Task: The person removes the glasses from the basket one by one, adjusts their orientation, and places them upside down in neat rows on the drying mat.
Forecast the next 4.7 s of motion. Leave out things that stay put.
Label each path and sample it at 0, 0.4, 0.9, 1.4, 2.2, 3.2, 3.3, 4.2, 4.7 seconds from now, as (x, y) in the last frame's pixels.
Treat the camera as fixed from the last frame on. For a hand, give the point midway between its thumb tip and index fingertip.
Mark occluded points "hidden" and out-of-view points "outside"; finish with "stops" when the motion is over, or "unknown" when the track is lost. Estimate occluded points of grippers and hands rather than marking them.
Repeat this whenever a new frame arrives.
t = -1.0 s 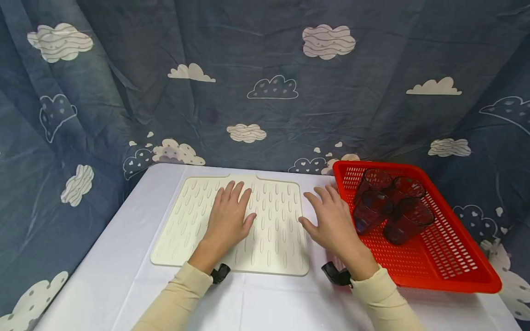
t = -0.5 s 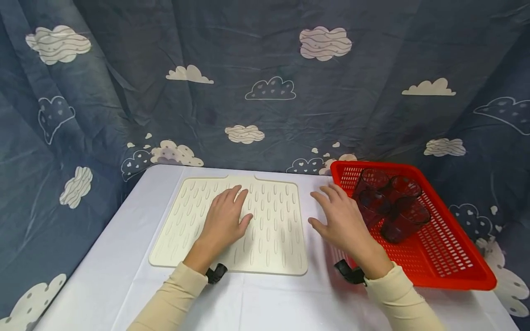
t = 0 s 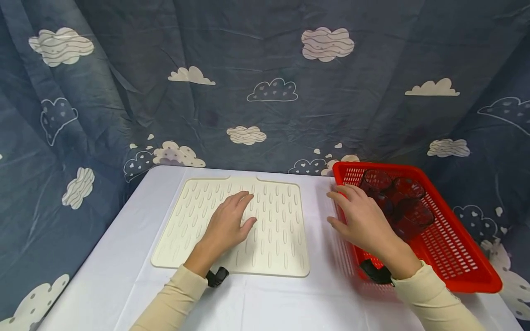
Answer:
smoky blue translucent glass: (378, 204) (378, 204) (378, 204) (378, 204) (369, 214) (368, 213) (369, 210) (383, 183) (353, 183)
left hand: (262, 206) (264, 203) (275, 205) (289, 206) (303, 212) (303, 217) (303, 217) (302, 217) (295, 215)
right hand: (335, 208) (359, 206) (379, 210) (381, 205) (373, 206) (370, 209) (373, 206) (404, 170) (374, 169)

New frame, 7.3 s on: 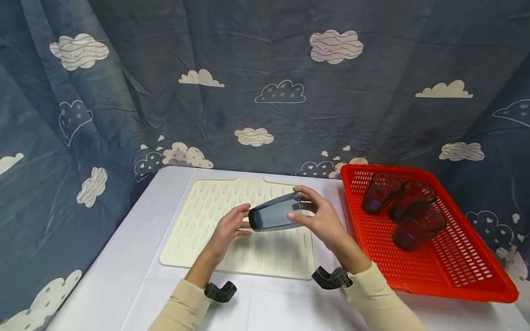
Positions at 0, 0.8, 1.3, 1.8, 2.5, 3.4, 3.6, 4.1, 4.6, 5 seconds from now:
smoky blue translucent glass: (277, 213) (266, 221) (270, 217) (267, 221) (260, 213) (261, 207) (260, 207) (256, 199) (237, 190) (224, 186)
left hand: (256, 208) (264, 223) (267, 220) (263, 220) (255, 207) (255, 199) (254, 197) (256, 188) (240, 178) (228, 178)
right hand: (298, 201) (285, 209) (292, 207) (289, 209) (285, 205) (291, 198) (290, 198) (287, 196) (294, 214) (303, 229)

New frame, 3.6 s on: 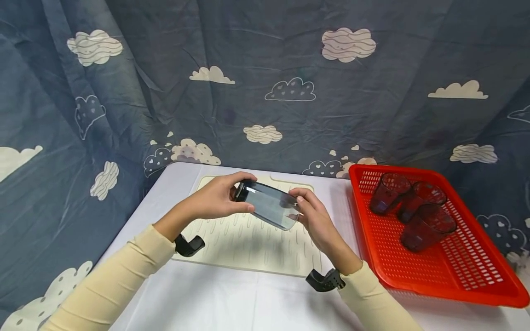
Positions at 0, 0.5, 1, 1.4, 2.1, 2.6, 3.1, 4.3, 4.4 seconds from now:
smoky blue translucent glass: (269, 204) (265, 197) (246, 187) (234, 184) (214, 178) (208, 173) (210, 174) (211, 180) (211, 180)
left hand: (263, 195) (266, 186) (251, 176) (238, 175) (221, 167) (216, 161) (216, 162) (217, 166) (218, 167)
right hand: (298, 196) (297, 194) (303, 212) (312, 228) (317, 232) (317, 234) (311, 235) stops

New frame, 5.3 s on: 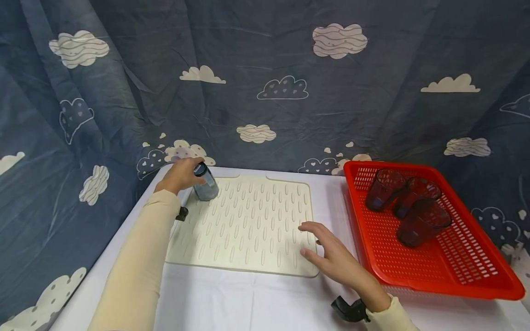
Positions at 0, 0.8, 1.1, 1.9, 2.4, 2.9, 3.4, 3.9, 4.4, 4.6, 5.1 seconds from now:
left hand: (213, 170) (216, 169) (216, 165) (219, 168) (243, 182) (263, 192) (293, 204) (309, 219) (310, 223) stops
right hand: (306, 238) (310, 239) (314, 236) (353, 228) (384, 230) (410, 216) (431, 202) (438, 208) (430, 210) (428, 211) (427, 214)

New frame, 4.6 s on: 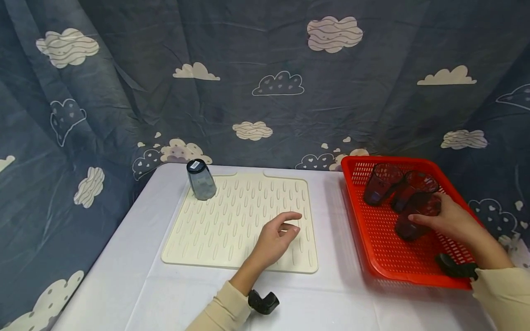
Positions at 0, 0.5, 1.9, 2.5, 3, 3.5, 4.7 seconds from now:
smoky blue translucent glass: (418, 217) (419, 217) (429, 193) (390, 189) (355, 190) (325, 194) (280, 214)
left hand: (307, 220) (307, 221) (295, 220) (291, 221) (289, 222) (287, 223) (261, 225)
right hand: (426, 205) (425, 208) (452, 181) (405, 171) (373, 174) (348, 177) (302, 200)

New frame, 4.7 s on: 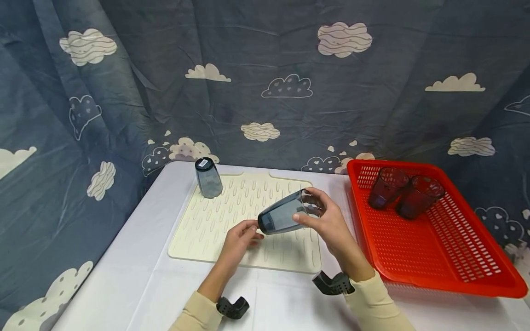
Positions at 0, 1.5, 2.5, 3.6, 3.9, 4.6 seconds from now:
smoky blue translucent glass: (287, 212) (281, 224) (282, 205) (286, 188) (280, 185) (245, 165)
left hand: (267, 225) (273, 219) (274, 195) (286, 174) (285, 172) (254, 155)
right hand: (307, 201) (304, 219) (304, 208) (300, 197) (298, 199) (308, 213)

